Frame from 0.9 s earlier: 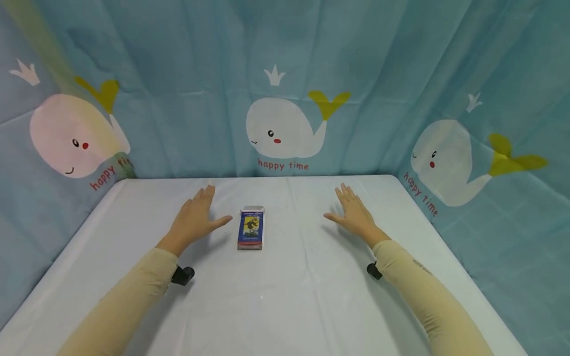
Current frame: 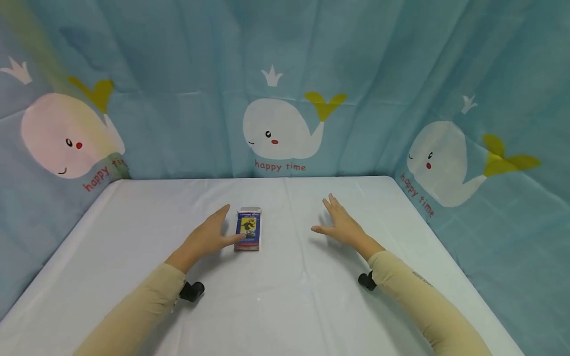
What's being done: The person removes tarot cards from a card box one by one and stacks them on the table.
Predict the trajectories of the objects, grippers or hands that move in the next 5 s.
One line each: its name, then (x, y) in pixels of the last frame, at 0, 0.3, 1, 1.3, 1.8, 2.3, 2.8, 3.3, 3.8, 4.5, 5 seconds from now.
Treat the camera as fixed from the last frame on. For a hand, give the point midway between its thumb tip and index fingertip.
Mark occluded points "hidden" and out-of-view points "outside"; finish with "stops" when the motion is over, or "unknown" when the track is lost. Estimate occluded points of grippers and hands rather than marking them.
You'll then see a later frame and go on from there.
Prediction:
blue tarot card box: (248, 230) (248, 230) (248, 230) (248, 229) (250, 229) (255, 227) (259, 226) (261, 226) (266, 227) (271, 231) (271, 230)
left hand: (228, 222) (232, 223) (236, 223) (239, 225) (242, 226) (246, 227) (248, 230) (253, 228) (258, 229) (264, 232) (263, 232)
right hand: (313, 215) (308, 215) (298, 212) (295, 215) (290, 219) (287, 219) (287, 215) (284, 219) (283, 222) stops

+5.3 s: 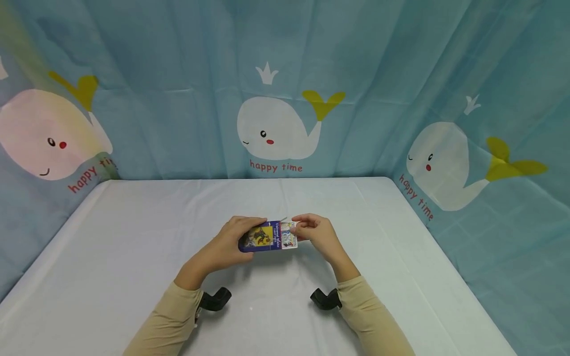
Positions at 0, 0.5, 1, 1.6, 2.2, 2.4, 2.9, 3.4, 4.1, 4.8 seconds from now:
tarot card with pale figure and blue sky: (286, 235) (287, 236) (292, 235) (294, 235) (300, 233) (306, 227) (311, 217) (314, 213) (311, 216) (310, 216)
right hand: (286, 226) (292, 224) (300, 226) (304, 226) (315, 230) (322, 226) (325, 222) (324, 223) (319, 225) (317, 226)

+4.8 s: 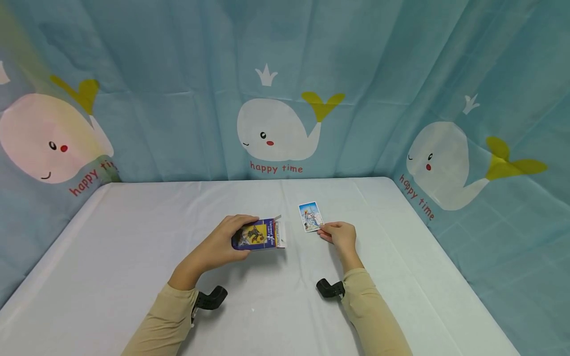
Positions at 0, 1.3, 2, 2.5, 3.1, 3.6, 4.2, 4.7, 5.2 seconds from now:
right hand: (318, 227) (313, 221) (295, 221) (287, 225) (283, 227) (281, 228) (280, 230) (289, 228) (298, 225)

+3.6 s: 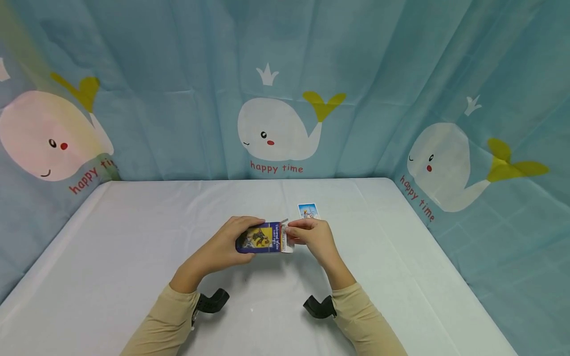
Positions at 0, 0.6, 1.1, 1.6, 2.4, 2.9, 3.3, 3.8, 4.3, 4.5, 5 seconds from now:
blue tarot card box: (259, 237) (262, 240) (259, 239) (257, 236) (255, 235) (253, 234) (253, 234) (251, 232) (245, 228) stops
tarot card with knight on white horse: hidden hidden (287, 239) (289, 237) (294, 236) (296, 236) (297, 237) (296, 239) (304, 221) (310, 211) (312, 208)
right hand: (280, 228) (280, 230) (288, 228) (298, 225) (307, 228) (309, 228) (310, 231) (310, 238) (321, 227) (325, 221) (322, 221)

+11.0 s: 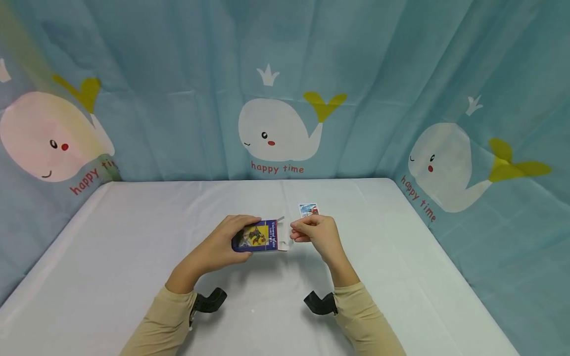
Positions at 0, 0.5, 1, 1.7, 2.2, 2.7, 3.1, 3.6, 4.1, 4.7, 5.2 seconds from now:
tarot card with red and yellow figure: hidden hidden hidden hidden (286, 242) (289, 241) (291, 244) (291, 243) (291, 245) (298, 239) (301, 243)
right hand: (287, 226) (282, 229) (278, 231) (279, 232) (281, 231) (288, 232) (290, 234) (299, 233) (298, 234) (313, 232) (318, 243)

